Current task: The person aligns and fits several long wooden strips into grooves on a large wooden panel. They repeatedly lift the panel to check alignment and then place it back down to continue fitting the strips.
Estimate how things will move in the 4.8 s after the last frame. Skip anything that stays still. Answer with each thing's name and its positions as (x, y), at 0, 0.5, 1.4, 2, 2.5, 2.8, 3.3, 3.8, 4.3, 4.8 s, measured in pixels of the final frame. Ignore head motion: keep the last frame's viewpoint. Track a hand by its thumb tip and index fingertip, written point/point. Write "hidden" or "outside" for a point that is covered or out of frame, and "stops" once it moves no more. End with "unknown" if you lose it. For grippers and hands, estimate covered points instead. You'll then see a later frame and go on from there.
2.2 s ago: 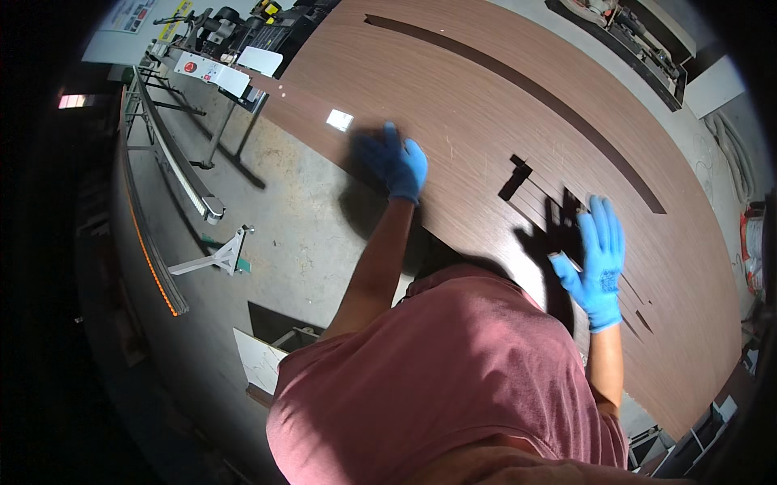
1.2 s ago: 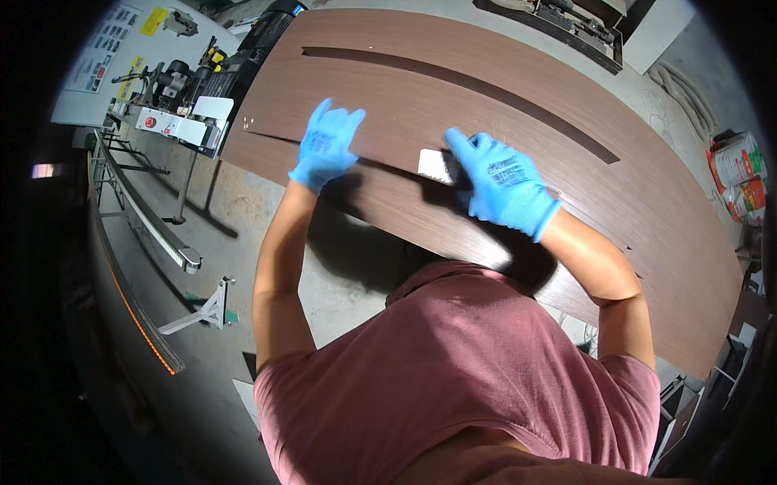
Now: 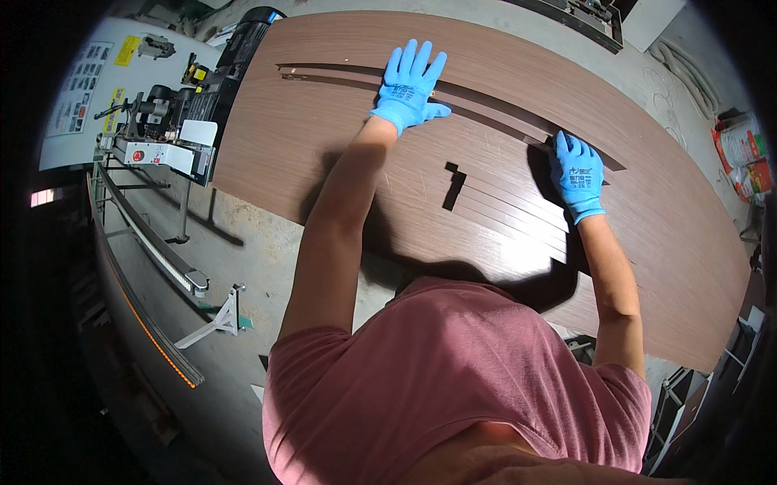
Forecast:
long brown wooden strip: (459, 109) (457, 98) (437, 103) (441, 96) (461, 95) stops
long brown wooden strip: hidden hidden hidden hidden (200, 163) (200, 163) (200, 163) (200, 163) (266, 168) (346, 149)
bundle of short brown strips: (520, 219) (520, 219) (520, 219) (520, 219) (520, 219) (520, 219) (560, 233) (565, 223) (594, 234) (588, 239)
left hand: (447, 108)/(444, 55) (446, 102)/(447, 60) (251, 64)/(247, 62) (324, 159)/(303, 140) (378, 191)/(360, 171) (380, 203)/(361, 186) (486, 194)/(467, 156) (356, 162)/(339, 152) (418, 194)/(394, 171) (355, 161)/(362, 127)
right hand: (554, 152)/(558, 131) (499, 118)/(514, 88) (511, 129)/(528, 99) (504, 120)/(523, 102) (492, 120)/(517, 77) (535, 252)/(564, 181) (560, 260)/(594, 216) (579, 267)/(609, 228) (604, 284)/(634, 248) (572, 271)/(609, 219)

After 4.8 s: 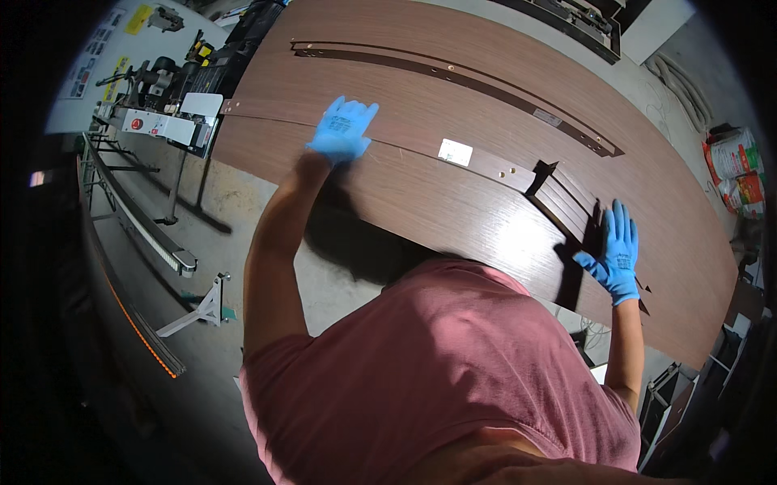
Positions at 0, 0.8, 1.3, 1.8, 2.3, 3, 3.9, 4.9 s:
long brown wooden strip: (358, 125) (452, 98) (483, 102) (488, 100) (495, 105) hidden hidden hidden
bundle of short brown strips: (589, 224) (584, 223) (584, 223) (584, 233) (582, 221) (477, 220) (378, 444) (420, 443)
left hand: (364, 139)/(373, 106) (434, 104)/(434, 87) (462, 100)/(463, 83) (477, 97)/(477, 84) (496, 107)/(488, 82) (521, 284)/(481, 244) (399, 451)/(397, 461) (438, 444)/(442, 447)
right hand: (575, 252)/(609, 204) (578, 158)/(583, 146) (588, 228)/(617, 189) (589, 263)/(618, 221) (589, 263)/(614, 222) (513, 263)/(487, 205) (366, 455)/(367, 453) (425, 455)/(423, 450)

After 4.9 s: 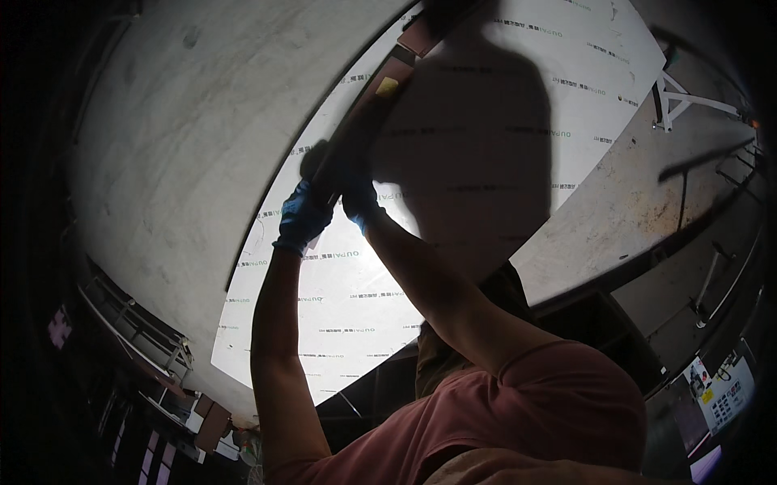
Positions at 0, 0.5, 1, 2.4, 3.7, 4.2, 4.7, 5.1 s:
bundle of short brown strips: (346, 148) (338, 151) (337, 164) (341, 163) (370, 130) (375, 128) (421, 159) (421, 159)
left hand: (336, 196)/(313, 186) (326, 182)/(310, 168) (339, 196)/(330, 183) (330, 183)/(325, 176) (363, 98)/(356, 101) (339, 94)/(338, 96) (459, 183)/(445, 150) (517, 230)/(524, 205)
right hand: (331, 167)/(332, 152) (330, 154)/(326, 145) (336, 184)/(325, 159) (379, 129)/(347, 131) (368, 115)/(367, 109) (432, 184)/(433, 169) (546, 297)/(540, 297) (587, 366)/(592, 367)

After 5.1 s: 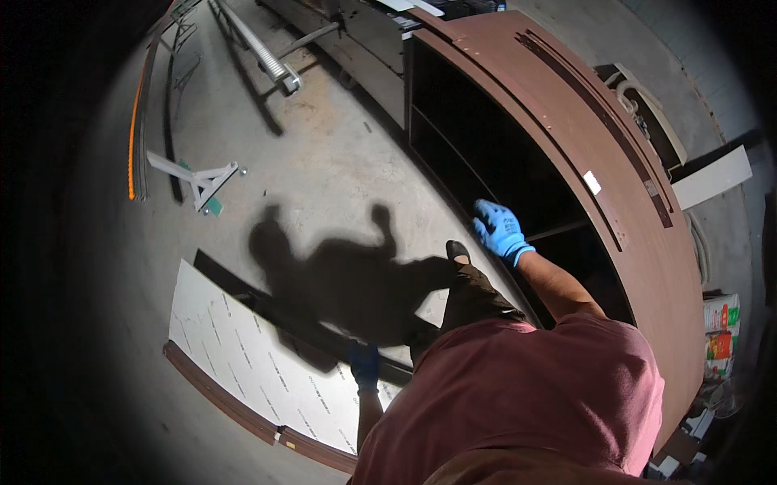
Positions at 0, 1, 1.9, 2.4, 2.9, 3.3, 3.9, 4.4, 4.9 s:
long brown wooden strip: (549, 126) (583, 140) (600, 125) stops
long brown wooden strip: hidden hidden hidden hidden outside outside (505, 8) (559, 16) (595, 49)
short brown wooden strip: (431, 22) (431, 22) (462, 40) (488, 64) (528, 94) (575, 122) (638, 241) (659, 271) (665, 262)
left hand: (373, 346)/(355, 339) (549, 129)/(557, 101) (535, 93)/(524, 68) (531, 128)/(521, 98) (551, 147)/(546, 142) (544, 127)/(541, 116) (488, 84)/(489, 61) (546, 143)/(539, 111) (556, 133)/(554, 125)
right hand: (476, 222)/(479, 205) (601, 173)/(602, 165) (609, 133)/(614, 120) (525, 99)/(526, 88) (534, 118)/(539, 98) (578, 154)/(580, 142) (653, 278)/(654, 275) (664, 272)/(664, 268) (560, 145)/(567, 130)

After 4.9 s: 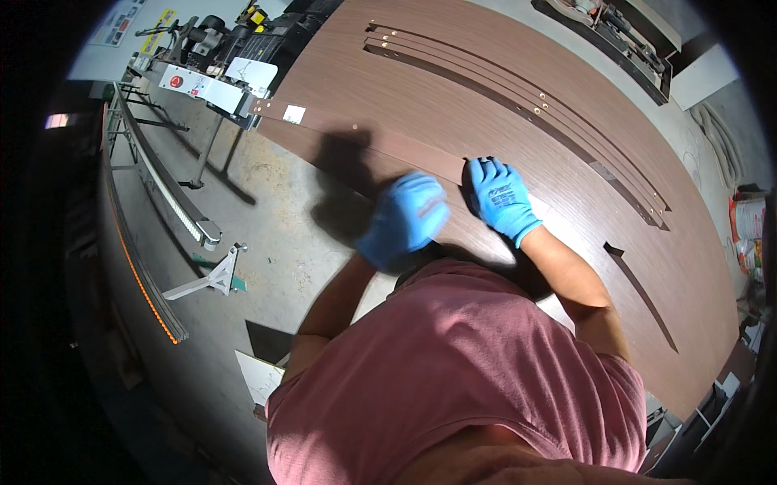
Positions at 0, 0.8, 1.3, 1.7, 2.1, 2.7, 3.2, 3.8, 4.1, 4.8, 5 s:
long brown wooden strip: (382, 142) (523, 110) (521, 108) (521, 109) (520, 107) (521, 113) (523, 116) (526, 119) stops
long brown wooden strip: hidden hidden hidden hidden hidden hidden (283, 32) (283, 32) (283, 32) (248, 70) (259, 81)
left hand: (444, 211)/(440, 196) (470, 99)/(465, 69) (463, 93)/(474, 35) (484, 106)/(489, 44) (354, 30)/(333, 33) (361, 46)/(352, 42) (356, 36)/(365, 34) (366, 23)/(369, 23) (366, 25)/(373, 22) (328, 102)/(309, 98) (349, 121)/(330, 111)
right hand: (476, 185)/(479, 160) (580, 175)/(597, 141) (564, 156)/(579, 106) (564, 153)/(580, 103) (567, 154)/(582, 106) (569, 159)/(581, 108) (569, 159)/(582, 110) (567, 158)/(587, 114) (570, 160)/(591, 118) (564, 158)/(587, 114) (512, 150)/(529, 108)

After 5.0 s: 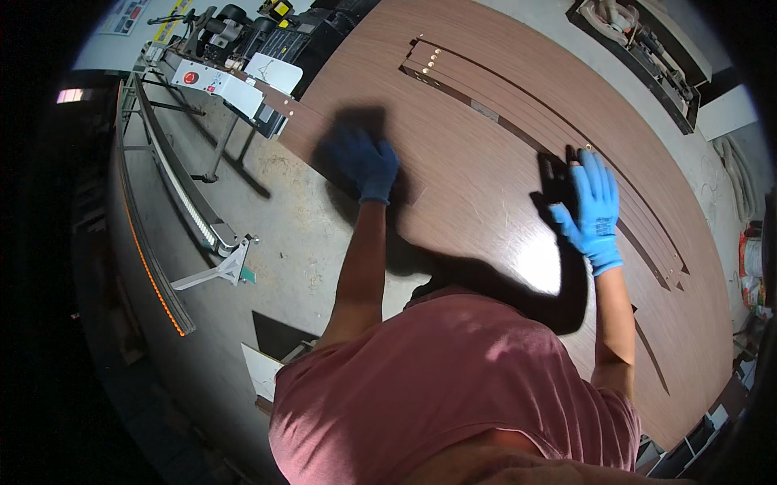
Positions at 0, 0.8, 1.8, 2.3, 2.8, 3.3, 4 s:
long brown wooden strip: (583, 139) (583, 139) (583, 139) (584, 142) (581, 172) (531, 230) (433, 345)
long brown wooden strip: (578, 147) (578, 147) (578, 147) (580, 149) (575, 181) (531, 237) (440, 344)
long brown wooden strip: (573, 153) (573, 153) (573, 153) (576, 156) (572, 190) (532, 243) (445, 343)
long brown wooden strip: (568, 160) (568, 160) (568, 160) (572, 163) (568, 199) (533, 250) (451, 344)
long brown wooden strip: (562, 170) (562, 170) (562, 170) (565, 170) (561, 207) (532, 253) (460, 335)
long brown wooden strip: (291, 112) (453, 225) (596, 204) (605, 198) (618, 239) (552, 292) (411, 484)
left hand: (383, 140)/(362, 126) (414, 184)/(416, 144) (549, 174)/(558, 152) (516, 145)/(574, 113) (500, 214)/(539, 151) (476, 306)/(492, 251) (474, 406)/(436, 354)
right hand: (553, 204)/(576, 162) (536, 247)/(548, 218) (612, 247)/(646, 201) (605, 225)/(631, 174) (623, 232)/(636, 177) (591, 243)/(574, 225) (468, 324)/(450, 315)

